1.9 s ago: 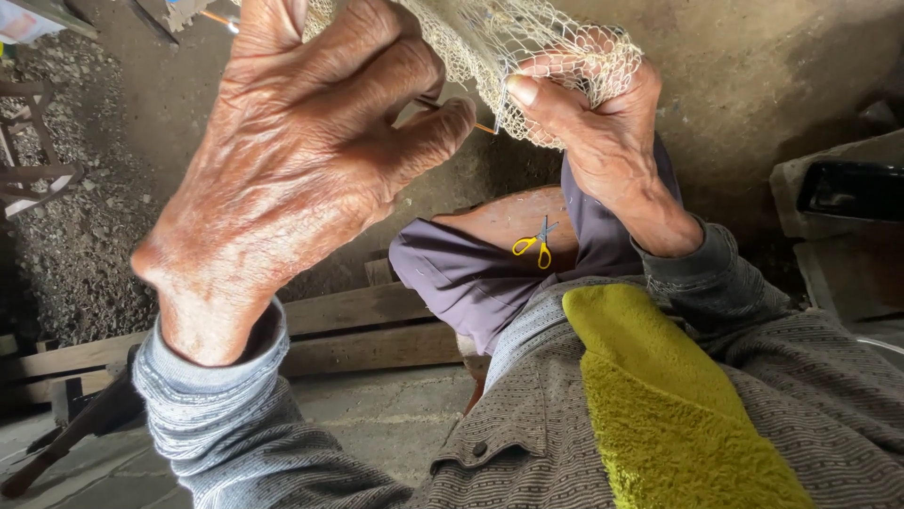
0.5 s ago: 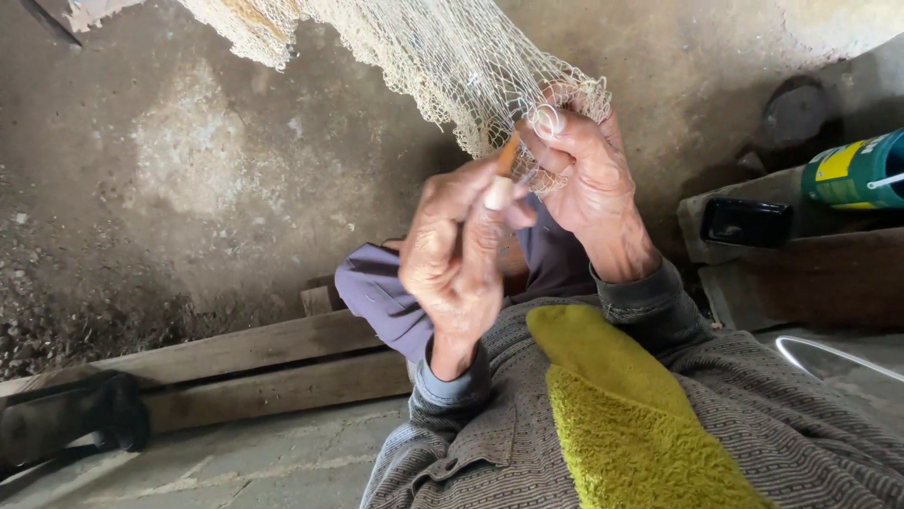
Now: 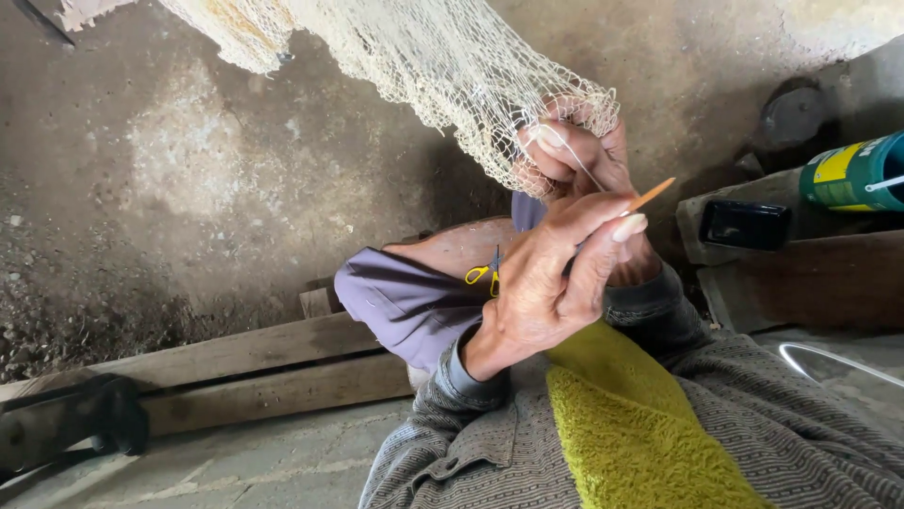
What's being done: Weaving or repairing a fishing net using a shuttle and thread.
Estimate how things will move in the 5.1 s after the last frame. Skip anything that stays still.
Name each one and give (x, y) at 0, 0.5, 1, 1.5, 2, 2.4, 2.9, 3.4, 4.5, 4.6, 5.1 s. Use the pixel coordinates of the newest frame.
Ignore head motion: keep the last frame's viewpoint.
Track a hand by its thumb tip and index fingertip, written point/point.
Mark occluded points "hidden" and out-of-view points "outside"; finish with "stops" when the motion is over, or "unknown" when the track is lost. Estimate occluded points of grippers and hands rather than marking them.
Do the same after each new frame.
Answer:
white fishing net: (445, 59) (440, 57) (448, 63) (446, 65) (450, 65) (459, 59) (464, 62) (460, 66) (476, 71) (479, 70) (484, 73)
wooden netting shuttle with thread: (633, 206) (495, 209) (482, 208) (492, 218) (446, 191) (458, 176) (469, 204) (489, 209) (521, 233) stops
left hand: (624, 233)/(621, 199) (532, 195)/(512, 188) (518, 168)/(508, 156) (536, 179)/(522, 167) (496, 145)/(494, 149) (508, 126)/(509, 124) (527, 153)/(501, 127) (523, 162)/(512, 157) (527, 154)/(531, 132) (528, 149)/(534, 134) (516, 166)/(522, 160)
right hand: (578, 150)/(556, 108) (538, 129)/(544, 115) (538, 131)/(544, 140) (541, 133)/(552, 122) (533, 134)/(553, 142) (543, 132)/(547, 130) (551, 128)/(557, 125) (552, 127)/(557, 131) (552, 133)/(562, 128) (555, 132)/(563, 123) (562, 134)/(573, 121)

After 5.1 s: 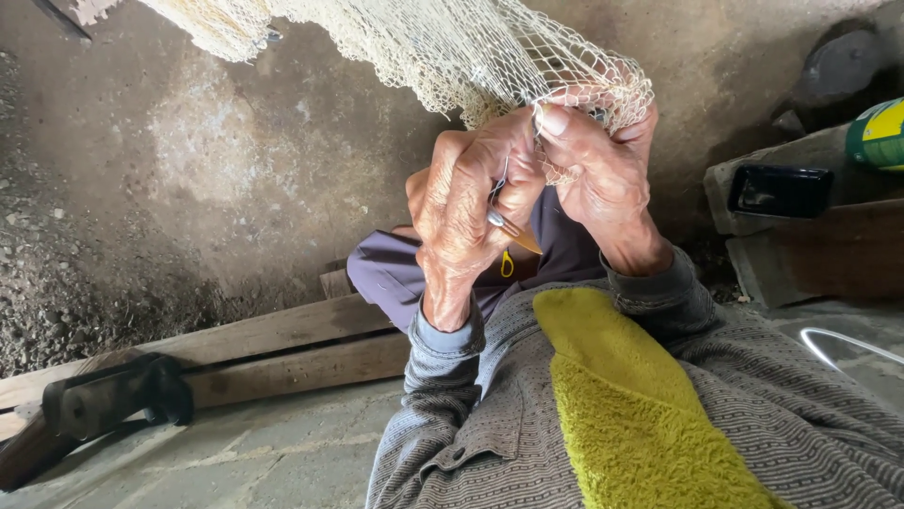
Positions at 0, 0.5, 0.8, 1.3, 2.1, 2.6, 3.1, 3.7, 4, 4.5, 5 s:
wooden netting shuttle with thread: (507, 226) (506, 231) (510, 233) (509, 235) (473, 234) (533, 251) (553, 265) (599, 261) (604, 263) (622, 269) (604, 263)
left hand: (498, 153)/(503, 147) (521, 142)/(518, 123) (526, 149)/(528, 124) (520, 240)/(540, 128) (465, 242)/(525, 222) (521, 258)/(562, 243) (544, 269)/(578, 270) (598, 272)/(632, 262) (606, 277)/(637, 276) (617, 282)/(646, 285) (601, 279)/(620, 287)
right hand: (550, 114)/(560, 99) (553, 113)/(562, 103) (558, 119)/(570, 117) (566, 112)/(583, 118) (555, 106)/(568, 127) (560, 150)/(566, 117) (564, 118)/(607, 89) (559, 117)/(615, 88) (565, 109)/(569, 98) (564, 124)/(618, 91) (566, 118)/(605, 100)

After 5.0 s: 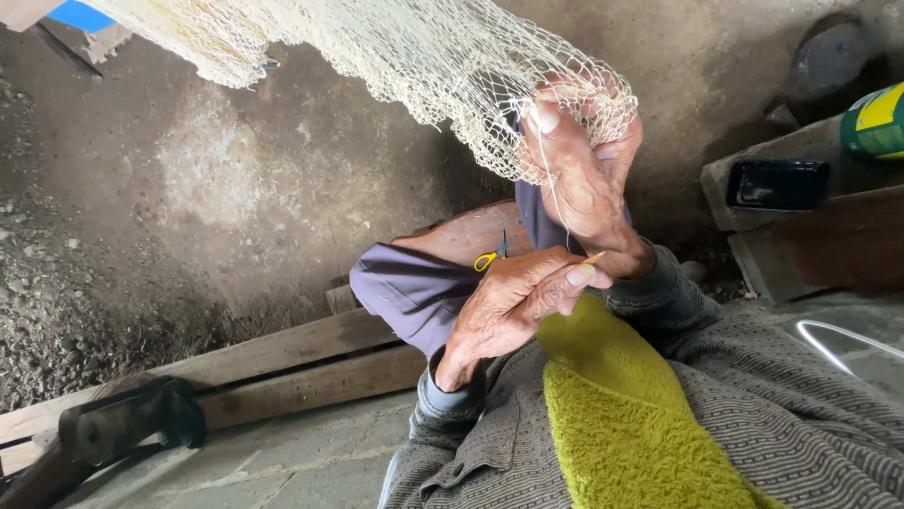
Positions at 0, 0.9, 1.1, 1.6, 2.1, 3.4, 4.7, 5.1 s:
wooden netting shuttle with thread: (588, 262) (470, 144) (482, 135) (492, 126) stops
left hand: (584, 277)/(606, 284) (448, 172)/(441, 153) (461, 157)/(459, 136) (474, 145)/(470, 124) (474, 148)/(469, 127) (482, 143)/(477, 120) (482, 145)/(478, 124) (476, 140)/(476, 120)
right hand: (543, 125)/(575, 106) (530, 131)/(586, 95) (529, 135)/(599, 88) (533, 121)/(554, 100) (533, 125)/(566, 93) (531, 116)/(536, 112) stops

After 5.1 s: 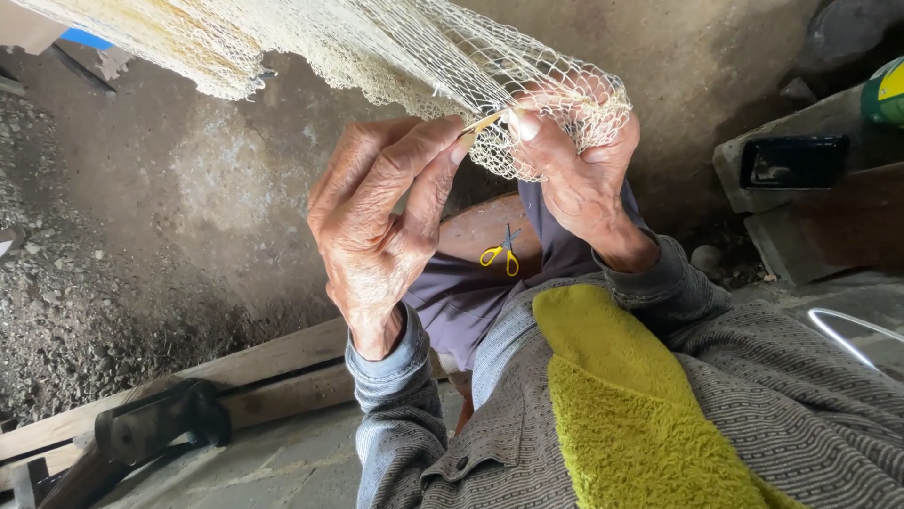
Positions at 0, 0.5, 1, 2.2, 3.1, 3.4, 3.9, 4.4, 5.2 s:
white fishing net: (438, 59) (438, 60) (438, 58) (443, 62) (438, 64) (432, 68) (429, 69) (432, 75) (425, 80)
wooden netting shuttle with thread: (476, 126) (476, 129) (476, 126) (461, 136) (487, 166) (469, 163) (457, 160) (468, 177) (475, 165)
left hand: (457, 142)/(454, 123) (458, 148)/(450, 126) (456, 147)/(452, 126) (431, 152)/(434, 133) (468, 181)/(469, 159) (447, 174)/(448, 158) (451, 178)/(443, 162) (463, 198)/(449, 181) (470, 195)/(468, 174)
right hand: (520, 112)/(524, 103) (520, 114)/(523, 106) (519, 114)/(522, 108) (518, 124)/(529, 106) (516, 129)/(524, 115) (514, 129)/(525, 113) (512, 131)/(523, 116) (512, 134)/(519, 119) (515, 140)/(519, 124)

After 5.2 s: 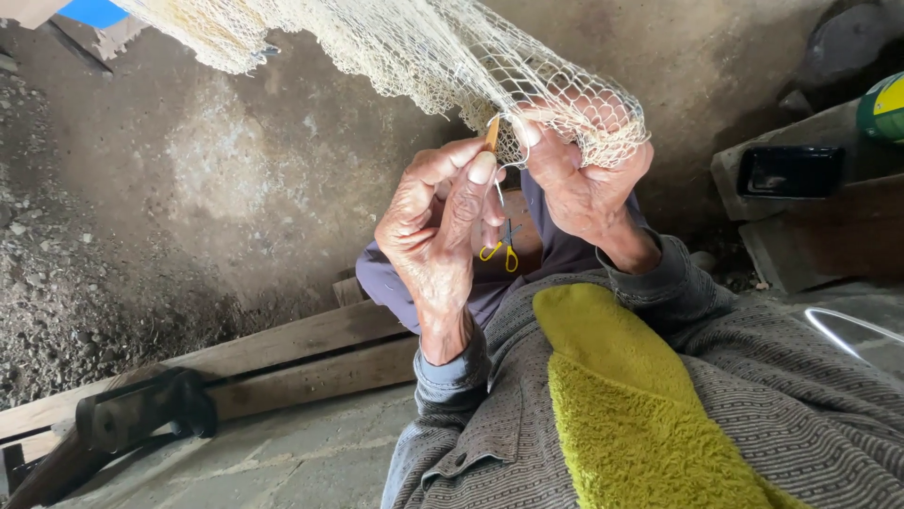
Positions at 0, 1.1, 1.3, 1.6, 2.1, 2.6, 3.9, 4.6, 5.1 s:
white fishing net: (441, 57) (447, 57) (445, 56) (443, 58) (445, 61) (448, 57) (456, 60) stops
wooden netting shuttle with thread: (490, 141) (504, 147) (509, 148) (508, 147) (500, 144) (514, 149) (557, 207) (567, 223) (578, 253)
left hand: (484, 171)/(482, 151) (498, 165)/(489, 147) (502, 163)/(494, 146) (506, 163)/(497, 145) (493, 163)/(485, 146) (504, 171)/(500, 155) (545, 221)/(541, 203) (561, 235)/(556, 218) (571, 263)/(566, 242)
right hand: (528, 122)/(533, 106) (529, 125)/(531, 109) (531, 121)/(537, 106) (535, 114)/(542, 100) (530, 112)/(535, 114) (532, 109)/(539, 103) (541, 103)/(552, 87) (548, 100)/(585, 69) (549, 96)/(560, 88)

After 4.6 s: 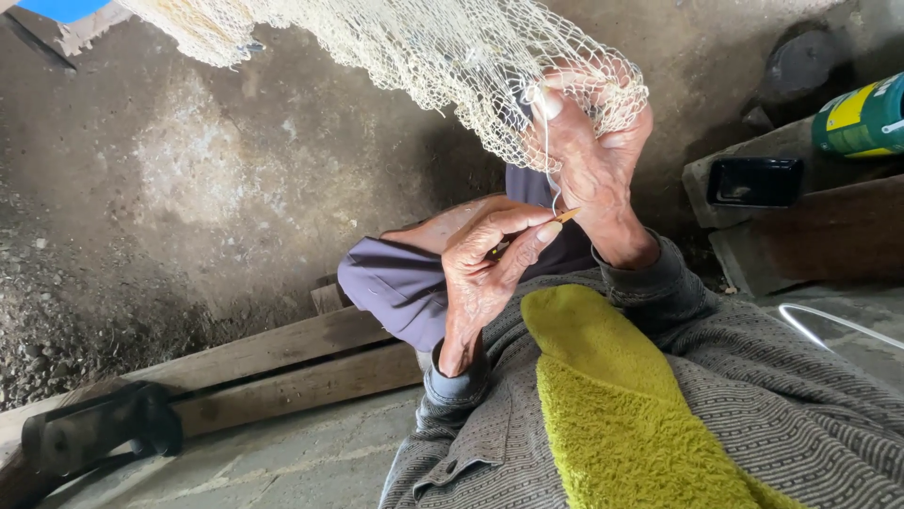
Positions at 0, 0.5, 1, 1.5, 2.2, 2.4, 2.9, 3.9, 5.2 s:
white fishing net: (455, 57) (459, 54) (460, 53) (463, 54) (461, 43) (465, 41) (464, 37) (463, 36) (462, 49)
wooden netting shuttle with thread: (559, 219) (570, 250) (528, 204) (509, 135) (522, 110) (528, 107) (523, 97) (519, 76) (394, 221)
left hand: (554, 231)/(549, 214) (563, 259)/(559, 238) (526, 222)/(522, 205) (506, 172)/(480, 137) (517, 140)/(475, 112) (523, 140)/(484, 107) (518, 133)/(485, 96) (520, 119)/(500, 92) (356, 262)/(342, 263)
right hand: (540, 100)/(577, 69) (543, 94)/(554, 87) (546, 95)/(567, 84) (544, 95)/(559, 84) (542, 98)/(545, 95) (547, 94)/(552, 89) (541, 100)/(551, 92) (542, 103)/(538, 107) (536, 112)/(541, 104)

